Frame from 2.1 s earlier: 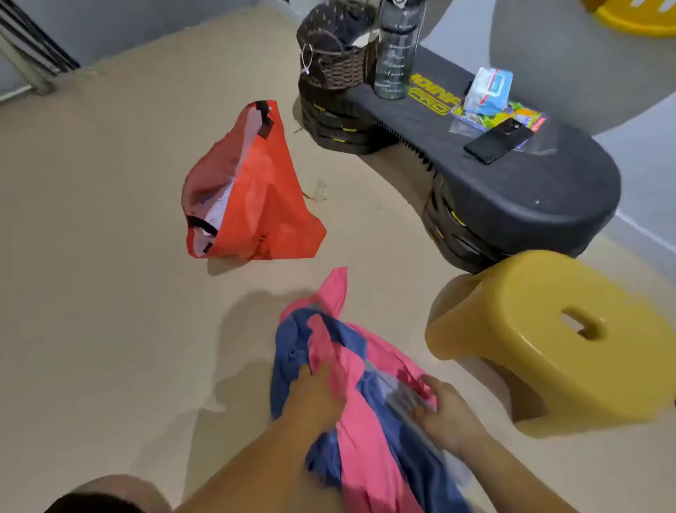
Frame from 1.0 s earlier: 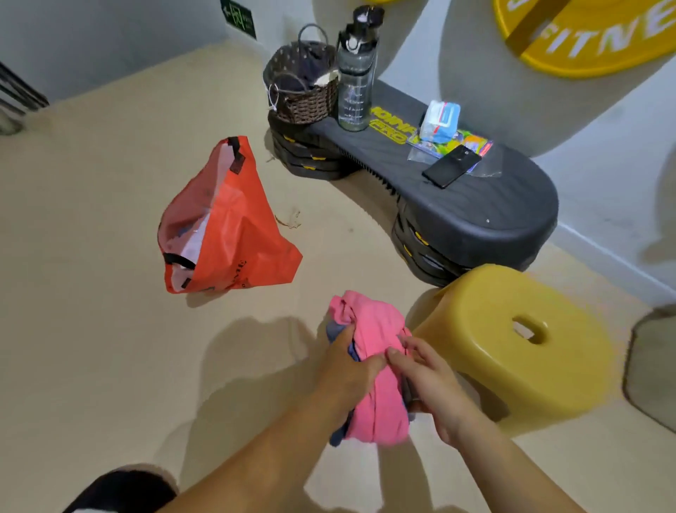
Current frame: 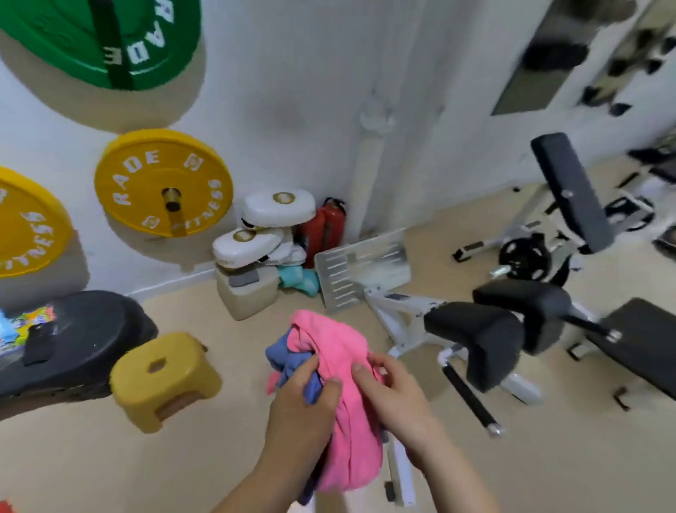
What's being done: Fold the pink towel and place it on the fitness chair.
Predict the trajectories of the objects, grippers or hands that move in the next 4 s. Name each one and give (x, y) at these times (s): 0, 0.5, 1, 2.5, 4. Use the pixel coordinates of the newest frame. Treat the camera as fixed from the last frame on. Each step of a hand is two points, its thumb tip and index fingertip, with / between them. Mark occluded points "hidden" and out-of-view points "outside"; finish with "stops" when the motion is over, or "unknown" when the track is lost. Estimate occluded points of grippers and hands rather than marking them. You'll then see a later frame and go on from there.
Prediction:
bundle of pink, blue and grey towels: (330, 391) outside outside (539, 296) (538, 301)
pink towel: (343, 391) outside outside (539, 284) outside
blue towel: (290, 365) outside (664, 287) (525, 299) (534, 305)
left hand: (339, 380)/(326, 354) outside outside/(656, 274) (538, 291)/(527, 292) outside
right hand: (355, 365)/(358, 358) outside outside (561, 296)/(559, 296) outside

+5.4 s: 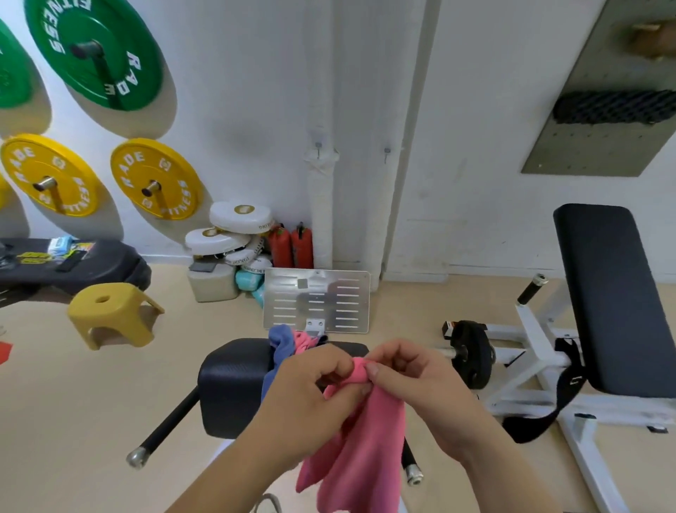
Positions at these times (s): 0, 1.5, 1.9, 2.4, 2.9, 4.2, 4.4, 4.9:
pink towel: (359, 444) (224, 245) (256, 239) (258, 263) (257, 277) (267, 239) (270, 245) (294, 265)
left hand: (363, 381)/(357, 389) (201, 216)/(199, 213) (200, 220)/(198, 210) (262, 222)/(271, 215) (263, 236)/(270, 223) (213, 195)/(219, 187) (226, 201)/(233, 194) (254, 217)/(262, 210)
right hand: (367, 372)/(368, 368) (266, 216)/(276, 226) (312, 203)/(306, 201) (270, 226)/(258, 225) (271, 234)/(259, 232) (317, 249)/(317, 236) (335, 264)/(343, 265) (368, 278)/(368, 275)

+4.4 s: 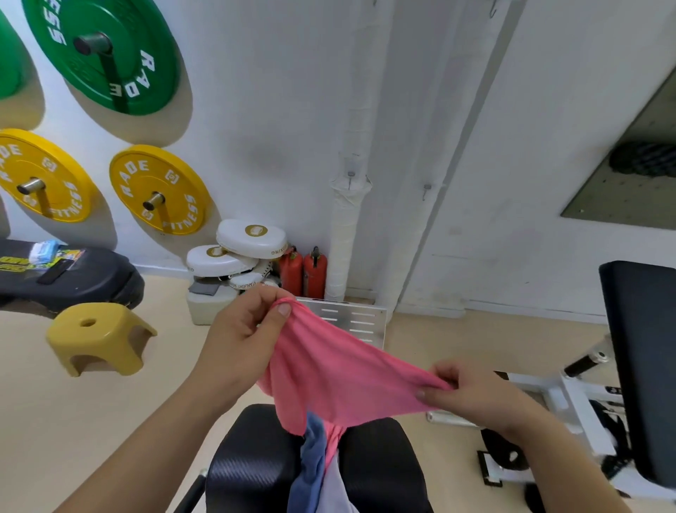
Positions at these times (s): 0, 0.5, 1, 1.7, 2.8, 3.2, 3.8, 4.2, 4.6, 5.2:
pink towel: (338, 372) (366, 396) (402, 335) (359, 407) (318, 451) (266, 476) (246, 439) (249, 430) (248, 427) (281, 399)
left hand: (281, 307)/(294, 302) (317, 328)/(330, 323) (298, 284)/(314, 278) (355, 372)/(374, 365) (289, 384)/(304, 378) (233, 424)/(245, 428) (230, 376)/(238, 380) (224, 413)/(233, 415) (226, 413)/(232, 406) (277, 397)/(277, 402)
right hand: (418, 395)/(433, 402) (457, 410)/(455, 404) (503, 293)/(501, 299) (364, 366)/(355, 370) (353, 385)/(352, 397) (292, 421)/(293, 438) (281, 383)/(278, 383) (283, 428)/(273, 422) (274, 405)/(270, 405) (267, 404)/(274, 356)

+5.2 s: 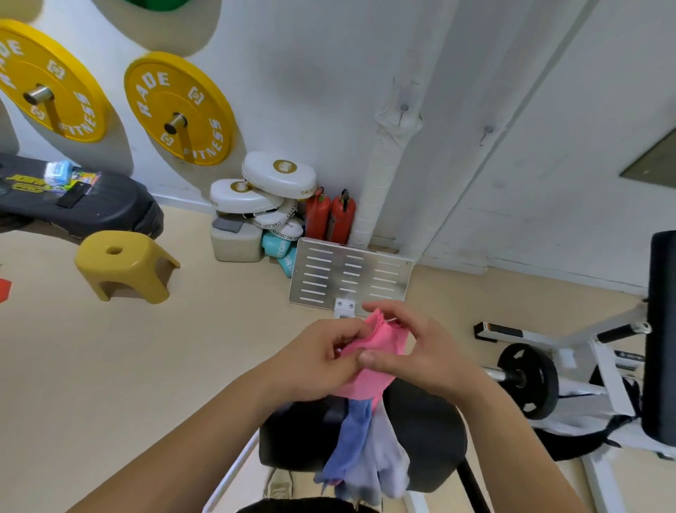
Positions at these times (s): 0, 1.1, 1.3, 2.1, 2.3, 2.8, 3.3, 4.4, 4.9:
pink towel: (374, 358) (437, 339) (431, 347) (404, 372) (388, 375) (379, 383) (370, 396) (302, 400) (304, 401)
left hand: (366, 354)/(371, 361) (367, 355)/(383, 320) (364, 341)/(372, 335) (331, 335)/(326, 346) (339, 335)/(325, 349) (380, 360)/(385, 346) (344, 377)/(323, 345) (270, 392)/(271, 373) (278, 436)/(296, 396)
right hand: (362, 362)/(363, 312) (507, 277)/(493, 284) (498, 286)/(490, 288) (488, 334)/(479, 340) (448, 340)/(448, 354) (386, 357)/(380, 356) (373, 367)/(368, 363) (332, 398)/(344, 365) (319, 422)/(314, 387)

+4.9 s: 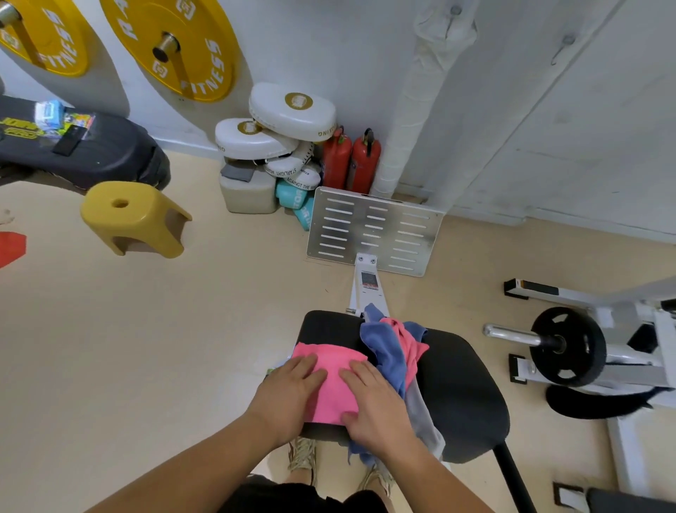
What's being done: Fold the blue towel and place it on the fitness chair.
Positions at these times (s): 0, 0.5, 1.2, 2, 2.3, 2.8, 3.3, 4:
blue towel: (384, 354) (384, 393) (467, 452) outside outside outside outside outside
left hand: (303, 420)/(321, 377) (335, 398)/(347, 376) (461, 410)/(433, 383) outside outside outside outside outside
right hand: (348, 408)/(341, 367) (393, 363)/(398, 367) (534, 433)/(528, 438) outside outside outside outside outside

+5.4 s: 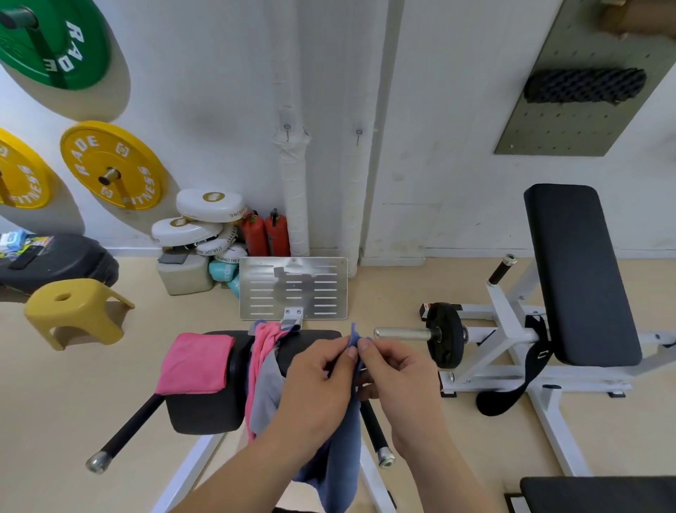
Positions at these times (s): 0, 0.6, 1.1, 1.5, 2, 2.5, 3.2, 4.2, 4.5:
blue towel: (340, 439) (344, 412) (324, 370) (320, 379) (324, 333) (319, 342) (285, 325) (293, 363) (298, 362)
left hand: (352, 347)/(372, 352) (347, 342)/(359, 349) (318, 281)/(335, 292) (327, 300)/(340, 308) (245, 261)/(259, 260) (226, 297)/(242, 297) (233, 289)/(237, 290) (228, 392)/(241, 394) (248, 349)/(257, 346)
right hand: (363, 346)/(351, 350) (368, 358)/(347, 345) (352, 379)/(348, 344) (354, 369)/(353, 343) (422, 311)/(419, 324) (401, 292)/(396, 302) (338, 284)/(336, 290) (353, 380)/(350, 387) (337, 342)/(337, 337)

